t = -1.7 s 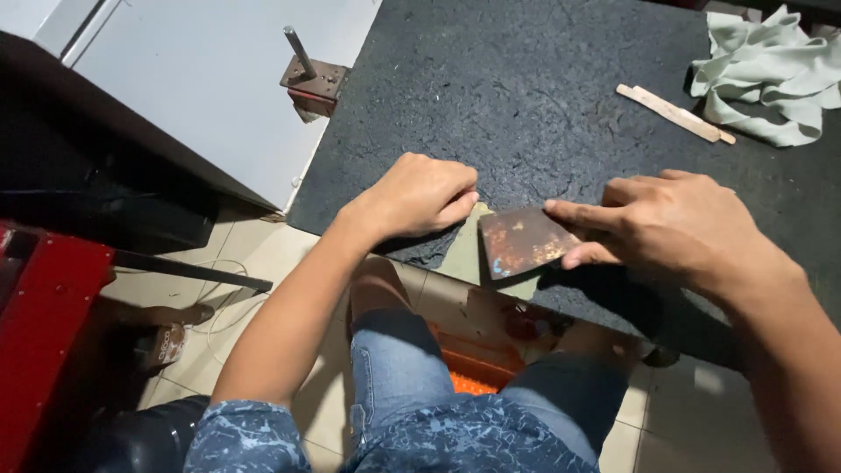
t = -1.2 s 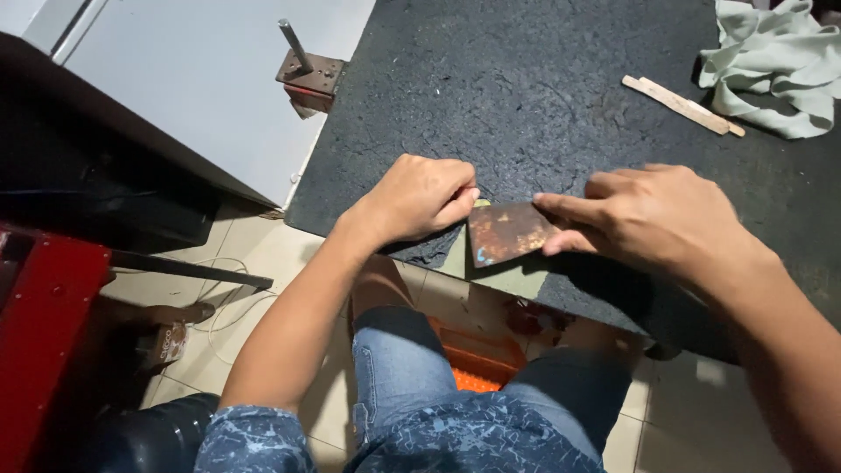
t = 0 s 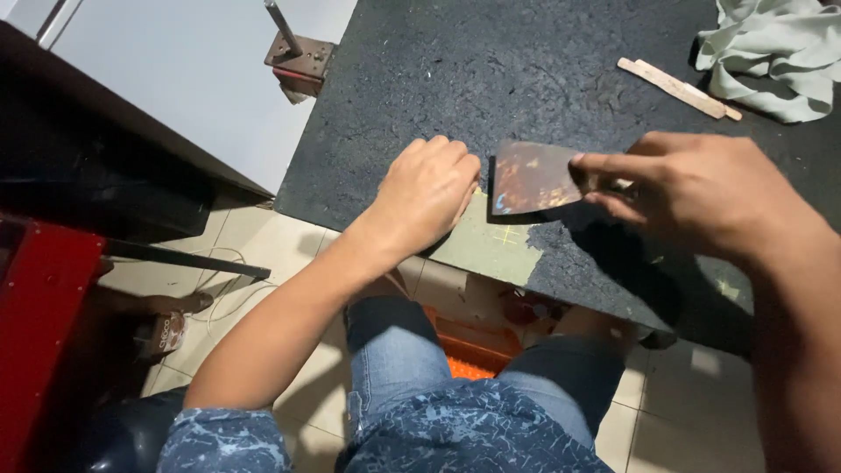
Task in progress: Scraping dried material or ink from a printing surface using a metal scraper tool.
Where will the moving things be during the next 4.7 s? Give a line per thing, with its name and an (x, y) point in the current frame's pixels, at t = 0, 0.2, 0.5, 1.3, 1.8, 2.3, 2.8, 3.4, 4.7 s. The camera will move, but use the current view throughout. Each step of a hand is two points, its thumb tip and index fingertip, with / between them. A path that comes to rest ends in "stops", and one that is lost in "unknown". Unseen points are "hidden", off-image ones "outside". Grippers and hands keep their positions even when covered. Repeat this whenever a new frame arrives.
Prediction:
rusty metal scraper: (576, 177) (558, 181) (551, 181) (589, 128) (592, 143) (548, 195) (533, 179) (550, 168) (545, 210)
left hand: (470, 178)/(460, 185) (473, 177)/(460, 183) (469, 176)/(461, 186) (456, 164)/(455, 173) (474, 161)/(453, 159) (472, 178)/(449, 189) (464, 174)/(445, 183) (433, 137)/(418, 156) (425, 188)/(429, 192)
right hand: (598, 206)/(574, 165) (574, 206)/(566, 176) (569, 204)/(573, 184) (605, 152)/(599, 128) (602, 168)/(608, 137) (566, 214)/(558, 183) (544, 210)/(549, 167) (560, 200)/(555, 153) (584, 243)/(561, 198)

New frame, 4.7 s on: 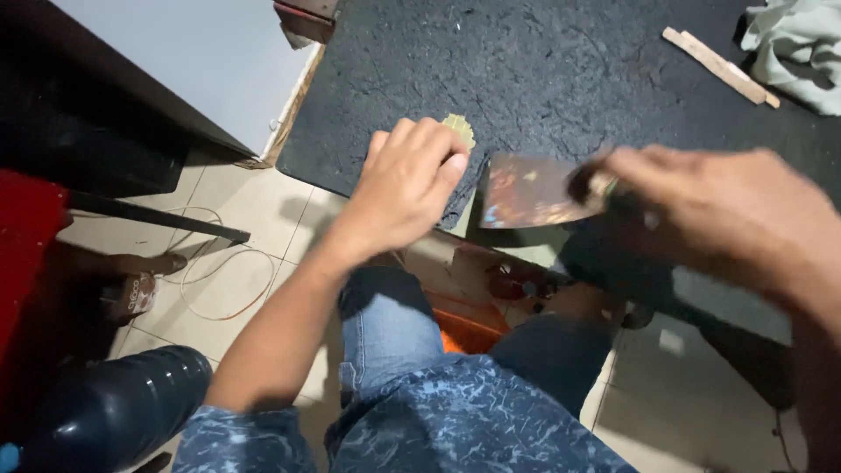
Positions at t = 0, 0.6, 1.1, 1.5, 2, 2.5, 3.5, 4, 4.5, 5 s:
rusty metal scraper: (578, 191) (576, 147) (601, 124) (569, 144) (571, 139) (607, 119) (569, 140) (580, 126) (568, 141) (598, 121)
left hand: (460, 158)/(458, 163) (481, 171)/(476, 101) (480, 167)/(476, 97) (479, 168)/(476, 98) (475, 167)/(475, 97) (474, 130)/(444, 42) (489, 164)/(480, 93) (483, 161)/(478, 94) stops
right hand: (618, 228)/(596, 179) (559, 130)/(568, 134) (591, 133)/(603, 113) (563, 140)/(561, 134) (574, 142)/(558, 125) (598, 103)/(610, 99) (566, 130)/(572, 133) (576, 112)/(572, 115) (560, 145)/(550, 126) (585, 140)/(581, 107)

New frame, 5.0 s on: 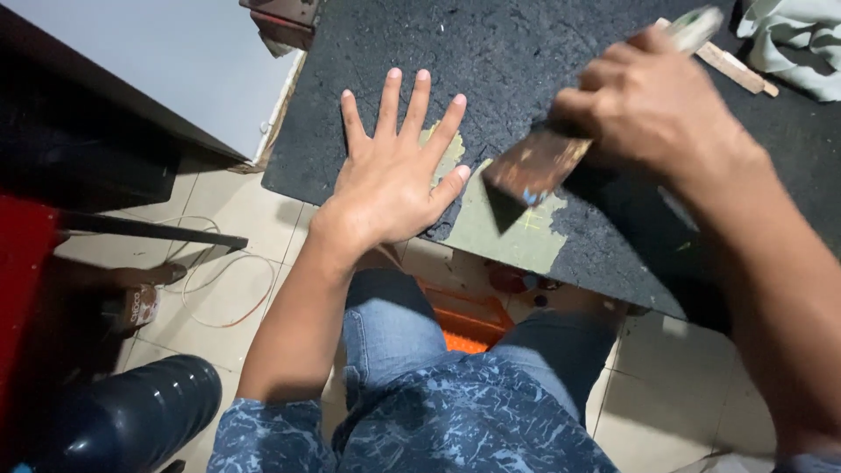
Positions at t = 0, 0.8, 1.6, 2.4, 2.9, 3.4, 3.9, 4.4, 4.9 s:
rusty metal scraper: (589, 118) (580, 132) (587, 125) (607, 126) (617, 125) (574, 159) (554, 169) (553, 179) (569, 153)
left hand: (466, 166)/(460, 98) (486, 159)/(468, 79) (475, 152)/(467, 81) (480, 147)/(467, 74) (483, 139)/(466, 72) (469, 199)/(444, 113) (454, 204)/(440, 120) stops
right hand: (576, 138)/(571, 104) (566, 134)/(575, 122) (577, 126)/(583, 110) (598, 114)/(610, 121) (611, 107)/(624, 113) (546, 137)/(562, 141) (542, 144)/(549, 153) (545, 159)/(546, 165) (566, 162)/(558, 134)

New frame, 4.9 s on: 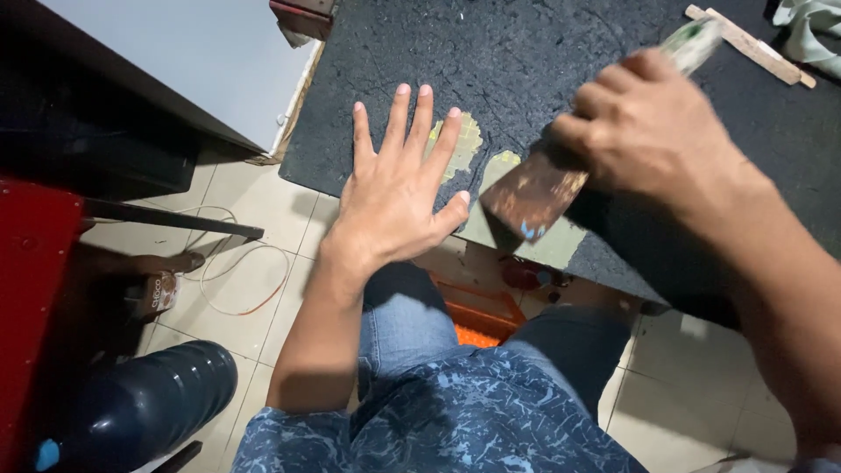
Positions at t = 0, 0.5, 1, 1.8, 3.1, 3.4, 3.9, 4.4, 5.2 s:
rusty metal scraper: (589, 145) (595, 146) (588, 152) (588, 148) (606, 129) (594, 135) (597, 137) (609, 118) (601, 125)
left hand: (467, 193)/(457, 110) (466, 193)/(456, 109) (478, 186)/(458, 102) (471, 185)/(455, 104) (485, 155)/(458, 106) (482, 175)/(457, 104) (475, 170)/(457, 105) stops
right hand: (585, 154)/(578, 125) (583, 154)/(580, 121) (577, 126)/(591, 139) (567, 165)/(570, 130) (607, 104)/(612, 116) (577, 121)/(593, 125) (582, 149)/(584, 115) (596, 118)/(606, 107) (586, 137)/(584, 109)

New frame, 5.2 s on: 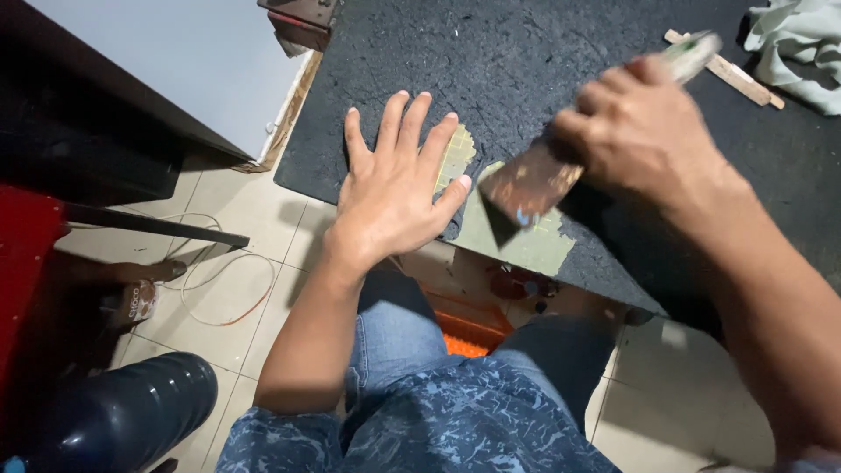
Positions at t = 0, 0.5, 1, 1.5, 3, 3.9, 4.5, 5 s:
rusty metal scraper: (589, 139) (579, 172) (571, 175) (561, 181) (553, 268) (590, 200) (574, 256) (563, 230)
left hand: (466, 178)/(451, 116) (470, 225)/(455, 136) (469, 227)/(456, 140) (457, 223)/(462, 149) (429, 253)/(444, 234) (442, 245)/(441, 218) (450, 222)/(460, 206) (453, 215)/(458, 205)
right hand: (574, 150)/(572, 124) (559, 138)/(573, 152) (560, 146)/(575, 162) (552, 157)/(564, 170) (558, 300)/(525, 233) (631, 249)/(615, 184) (592, 299)/(572, 238) (573, 257)/(580, 228)

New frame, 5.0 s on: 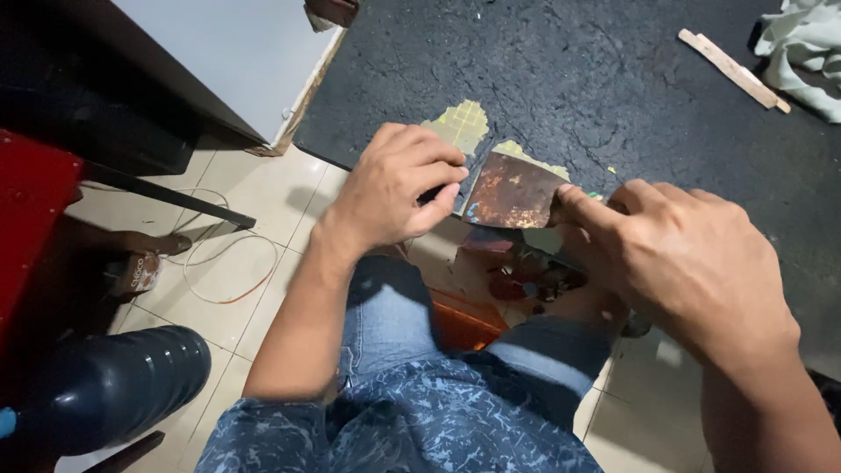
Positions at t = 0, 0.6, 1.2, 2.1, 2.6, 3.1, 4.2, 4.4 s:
rusty metal scraper: (562, 204) (569, 210) (584, 174) (603, 161) (605, 155) (610, 153) (606, 116) (608, 149)
left hand: (458, 184)/(464, 177) (473, 158)/(483, 122) (498, 143)/(508, 96) (505, 131)/(514, 64) (509, 127)/(517, 70) (501, 123)/(515, 69) (482, 133)/(467, 144) (484, 132)/(458, 141)
right hand: (570, 230)/(579, 203) (582, 247)/(583, 218) (602, 188)/(582, 143) (604, 174)/(540, 149) (583, 151)/(540, 138) (592, 158)/(547, 132) (621, 139)/(592, 99) (605, 165)/(573, 135)

